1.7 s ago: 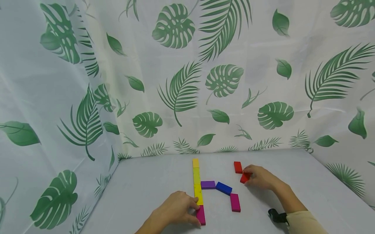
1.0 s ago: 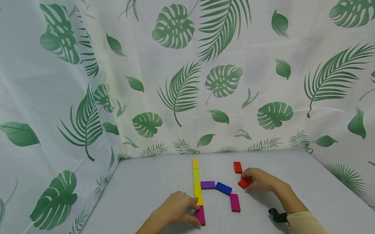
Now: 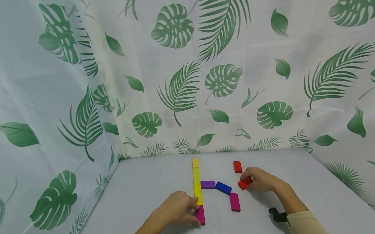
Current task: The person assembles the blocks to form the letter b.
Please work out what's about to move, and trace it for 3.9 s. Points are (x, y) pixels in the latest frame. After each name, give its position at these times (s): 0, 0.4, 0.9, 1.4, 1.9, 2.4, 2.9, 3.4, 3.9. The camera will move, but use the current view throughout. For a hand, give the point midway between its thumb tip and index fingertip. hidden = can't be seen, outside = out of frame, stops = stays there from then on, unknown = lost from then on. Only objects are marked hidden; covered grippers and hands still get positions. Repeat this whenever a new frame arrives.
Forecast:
red rectangular block: (246, 183) (243, 181) (236, 182) (235, 182) (233, 186) (230, 192) (228, 203) (227, 209) (224, 216)
right hand: (249, 185) (246, 184) (238, 184) (236, 185) (234, 189) (231, 195) (229, 205) (229, 210) (226, 217)

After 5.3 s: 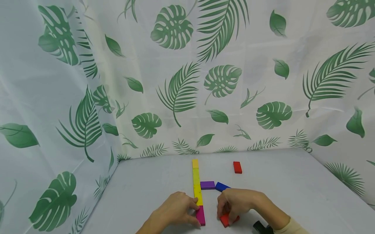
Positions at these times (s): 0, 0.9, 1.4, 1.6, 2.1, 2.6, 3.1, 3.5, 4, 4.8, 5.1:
right hand: (229, 219) (231, 219) (232, 218) (231, 218) (233, 218) (232, 218) (230, 215) (222, 190) (228, 178) (236, 174) (239, 171)

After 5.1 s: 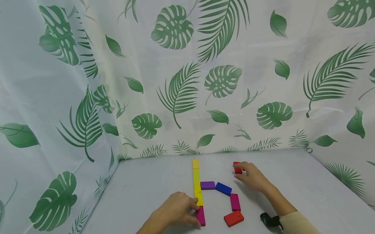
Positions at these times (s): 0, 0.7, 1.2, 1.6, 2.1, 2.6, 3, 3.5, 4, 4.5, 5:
red rectangular block: (237, 168) (238, 168) (238, 168) (239, 170) (239, 171) (240, 173) (240, 174) (241, 176) (242, 176) (242, 175) (237, 176)
right hand: (239, 171) (241, 169) (242, 170) (243, 171) (243, 171) (243, 173) (244, 175) (244, 178) (245, 177) (245, 177) (241, 176)

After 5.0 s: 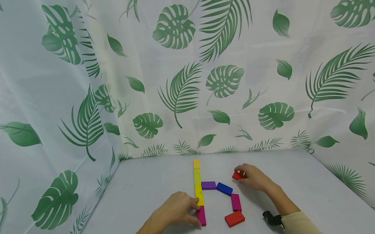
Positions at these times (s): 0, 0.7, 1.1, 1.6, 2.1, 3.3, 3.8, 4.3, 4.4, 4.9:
red rectangular block: (238, 176) (232, 179) (227, 183) (223, 188) (220, 194) (216, 204) (215, 208) (215, 211) stops
right hand: (242, 176) (234, 178) (229, 181) (225, 187) (222, 193) (218, 204) (218, 207) (216, 210) stops

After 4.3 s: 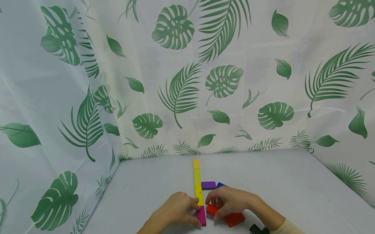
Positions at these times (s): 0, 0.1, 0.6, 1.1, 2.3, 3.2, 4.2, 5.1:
red rectangular block: (214, 211) (214, 212) (214, 213) (215, 216) (215, 217) stops
right hand: (216, 210) (217, 211) (216, 212) (215, 215) (215, 215) (215, 216) (216, 215) (231, 215)

